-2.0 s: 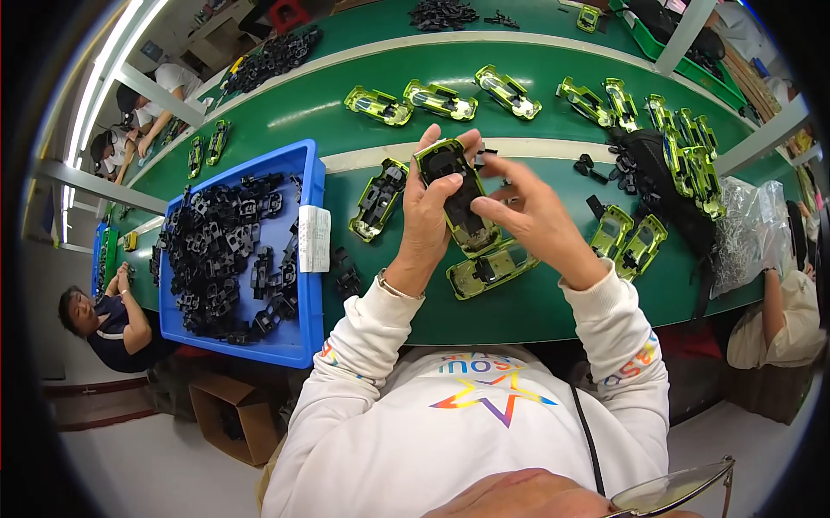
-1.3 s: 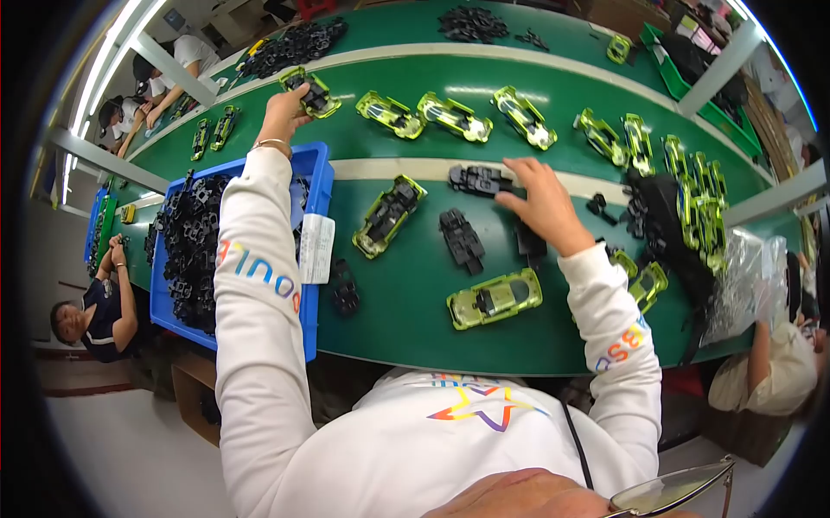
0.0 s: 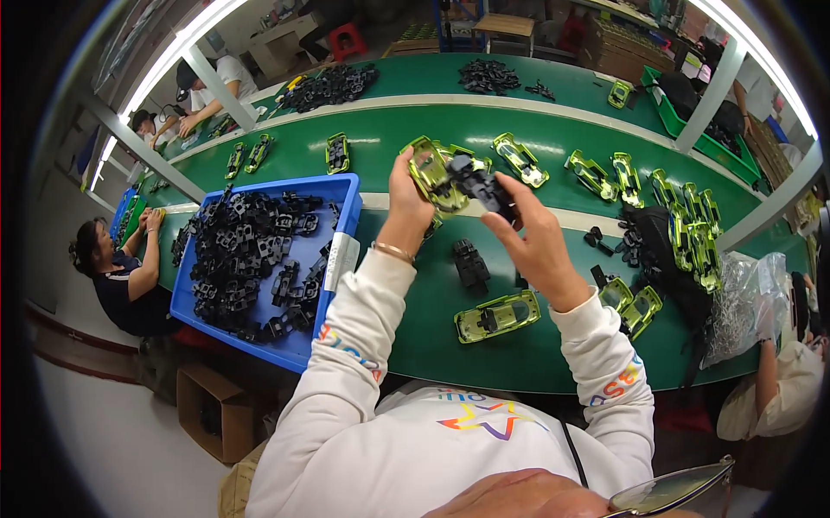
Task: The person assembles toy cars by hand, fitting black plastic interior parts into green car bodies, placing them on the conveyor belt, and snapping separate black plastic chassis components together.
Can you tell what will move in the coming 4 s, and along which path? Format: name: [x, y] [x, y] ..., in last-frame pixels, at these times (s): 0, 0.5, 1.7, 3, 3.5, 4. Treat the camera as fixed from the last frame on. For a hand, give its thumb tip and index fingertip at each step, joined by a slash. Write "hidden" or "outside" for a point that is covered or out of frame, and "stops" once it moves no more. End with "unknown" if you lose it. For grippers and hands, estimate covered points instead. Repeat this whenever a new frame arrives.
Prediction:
green toy car body: [437, 175] [457, 208] [424, 158] [368, 137] stops
green toy car body: [472, 158] [472, 158] [472, 158] [438, 157] [473, 185] [480, 202]
black plastic car interior: [481, 186] [462, 208] [425, 159] [368, 137] stops
black plastic car interior: [471, 265] [471, 265] [471, 265] [523, 226] [471, 192] [480, 206]
left hand: [407, 147]/[429, 148] [427, 191]/[474, 190] [414, 139]/[414, 137] [421, 143]/[412, 153] [438, 152]/[470, 153] [430, 161]/[482, 174]
right hand: [486, 220]/[503, 180] [466, 245]/[489, 196] [500, 237]/[500, 202] [521, 246]/[532, 217] [469, 222]/[488, 176] [476, 236]/[499, 188]

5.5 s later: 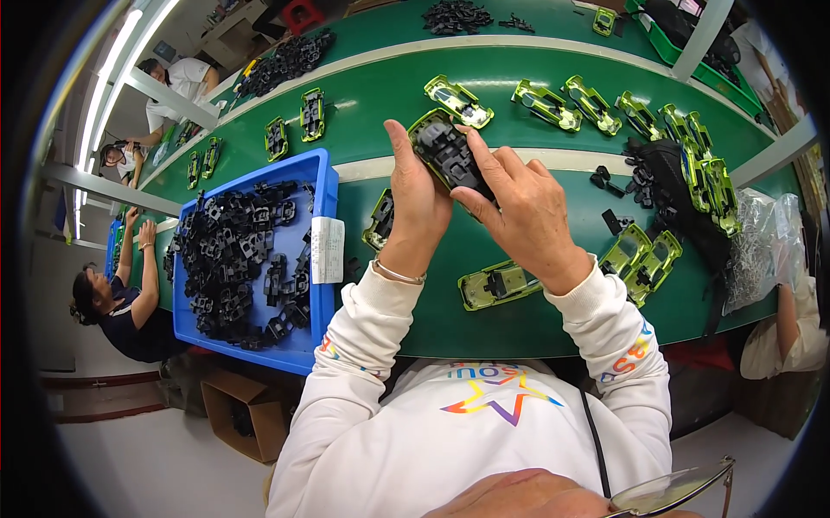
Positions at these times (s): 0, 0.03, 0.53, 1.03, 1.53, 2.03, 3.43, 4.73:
green toy car body: [449, 158] [450, 159] [460, 155] [464, 158] [462, 164] [479, 173] [357, 92] [338, 108]
black plastic car interior: [453, 158] [454, 159] [464, 155] [466, 154] [464, 159] [484, 168] [357, 90] [338, 107]
black plastic car interior: [532, 237] [532, 237] [532, 237] [532, 237] [532, 237] [532, 237] [532, 237] [542, 212]
left hand: [384, 126]/[452, 118] [383, 127]/[451, 118] [390, 123]/[457, 117] [460, 149]/[461, 128] [461, 153]/[461, 131] [453, 151]/[457, 130] [366, 93]/[358, 101] [415, 89]/[425, 88]
right hand: [459, 197]/[470, 130] [459, 197]/[470, 131] [459, 196]/[477, 131] [477, 196]/[481, 135] [485, 205]/[487, 143] [480, 207]/[475, 143] [451, 205]/[442, 173] [547, 224]/[552, 186]

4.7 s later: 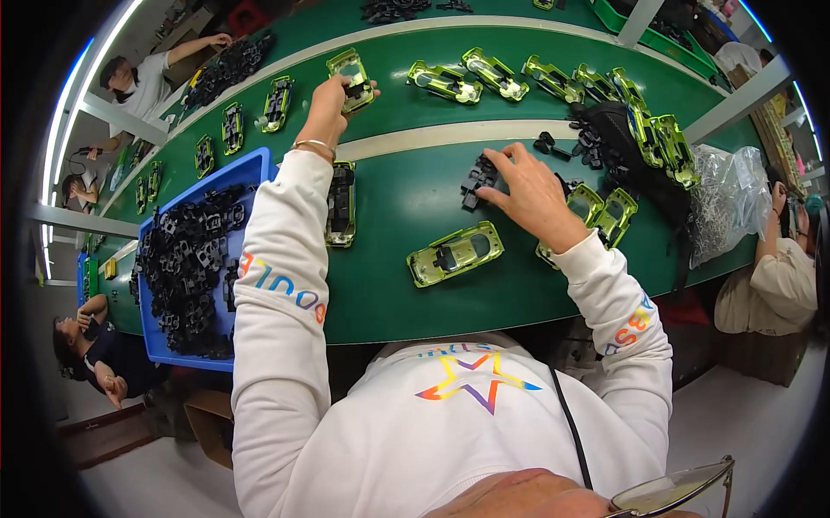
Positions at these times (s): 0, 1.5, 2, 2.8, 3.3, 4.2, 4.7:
green toy car body: [350, 80] [403, 149] [414, 157] [422, 162] [406, 134] [310, 88] [294, 92]
black plastic car interior: [481, 181] [408, 147] [414, 149] [421, 153] [407, 130] [311, 89] [294, 92]
left hand: [347, 78]/[358, 76] [367, 146]/[412, 130] [381, 148]/[422, 133] [420, 157]/[429, 137] [401, 117]/[403, 102] [307, 70]/[282, 79] [432, 143]/[421, 141]
right hand: [488, 193]/[488, 154] [409, 186]/[421, 121] [431, 188]/[432, 131] [445, 198]/[441, 138] [444, 164]/[438, 118] [562, 189]/[562, 171] [567, 245]/[565, 218]

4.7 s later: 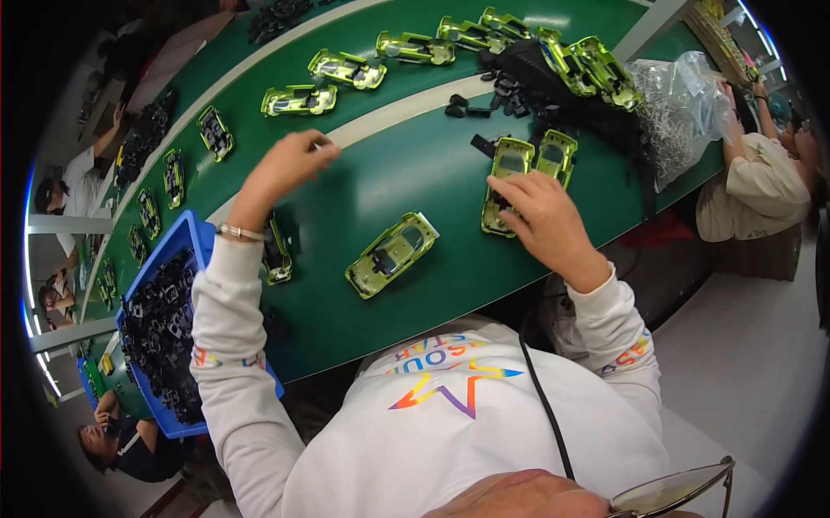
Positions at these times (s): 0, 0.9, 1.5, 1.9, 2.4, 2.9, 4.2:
green toy car body: [392, 254] [311, 249] [500, 241] [498, 247] [489, 251] stops
green toy car with black interior: [275, 249] [265, 221] [460, 174] [467, 174] [481, 169] stops
green toy car body: [506, 181] [506, 196] [585, 161] stops
green toy car body: [554, 161] [541, 170] [612, 169] [614, 176] stops
black plastic chassis piece: [274, 324] [274, 324] [274, 324] [274, 324] [263, 327] [313, 259] [313, 237]
left hand: [337, 149]/[330, 150] [326, 264]/[290, 249] [490, 266]/[480, 223] [495, 279]/[481, 220] [290, 326]/[263, 315] [328, 270]/[304, 254] [290, 246]/[310, 236]
right hand: [508, 212]/[497, 185] [495, 243]/[506, 200] [589, 208]/[599, 168] [513, 105]/[513, 80] [509, 136]/[495, 119] [507, 121]/[504, 108] [330, 236]/[329, 215]

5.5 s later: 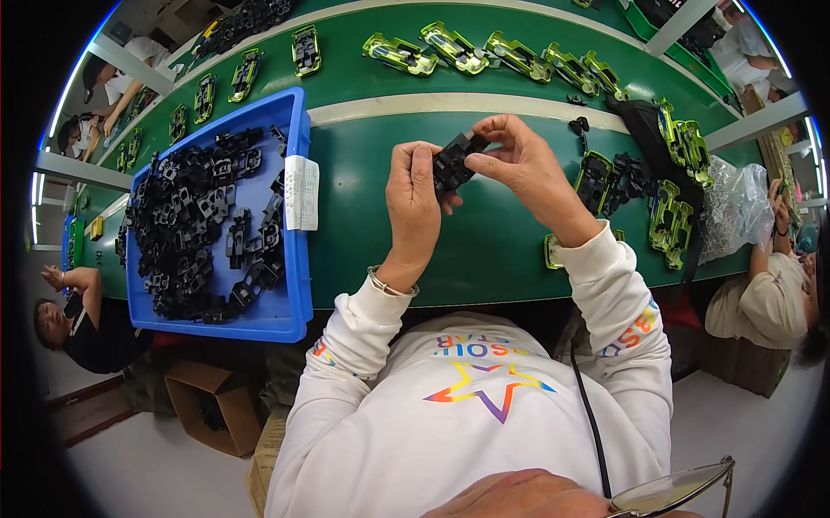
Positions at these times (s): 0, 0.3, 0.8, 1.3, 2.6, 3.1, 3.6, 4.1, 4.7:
black plastic chassis piece: [454, 162] [453, 166] [463, 159] [482, 165] [481, 166] [481, 179] [480, 185] [480, 191] [485, 186]
left hand: [421, 149]/[436, 154] [442, 148]/[439, 156] [459, 155]/[447, 149] [463, 131]/[459, 139] [467, 139]/[462, 127] [492, 196]/[469, 141] [489, 200]/[470, 143] [487, 204]/[470, 153] [493, 188]/[478, 155]
right hand: [471, 158]/[476, 128] [467, 167]/[470, 136] [470, 170]/[476, 143] [480, 158]/[480, 154] [501, 161]/[489, 151] [501, 182]/[490, 169] [499, 188]/[492, 176] [498, 192]/[493, 183] [503, 185]/[498, 181]

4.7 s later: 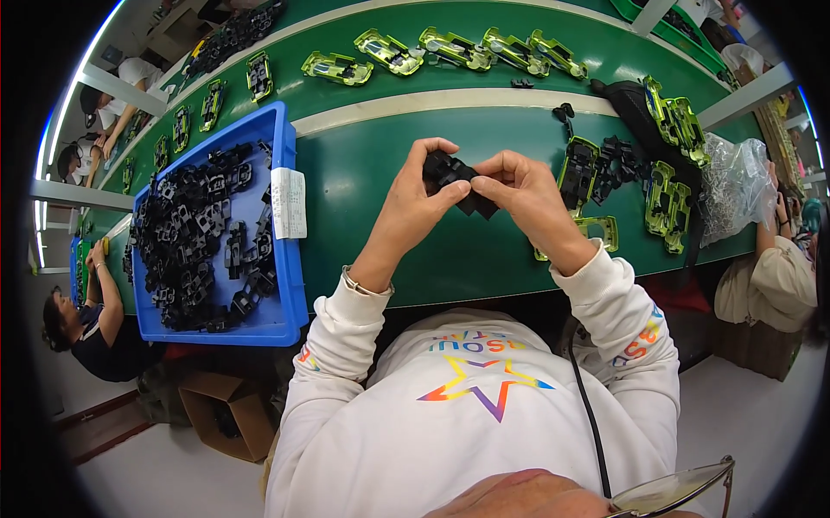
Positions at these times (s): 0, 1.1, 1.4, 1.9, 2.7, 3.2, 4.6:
black plastic chassis piece: [458, 183] [429, 177] stops
black plastic chassis piece: hidden hidden [238, 152] [350, 173] [389, 169] [393, 155] [411, 176]
small black plastic part: hidden [574, 104] [521, 106] [387, 130] [404, 150] [408, 140] hidden
left hand: [467, 184]/[451, 152] [258, 157]/[253, 166] [232, 146]/[244, 139] [319, 159]/[350, 152] [361, 140]/[373, 158] [384, 139]/[373, 147] [362, 181]/[346, 161]
right hand: [476, 180]/[473, 176] [574, 105]/[569, 94] [526, 108]/[513, 91] [398, 135]/[383, 114] [410, 157]/[397, 134] [397, 163]/[397, 124] [604, 149]/[605, 135]

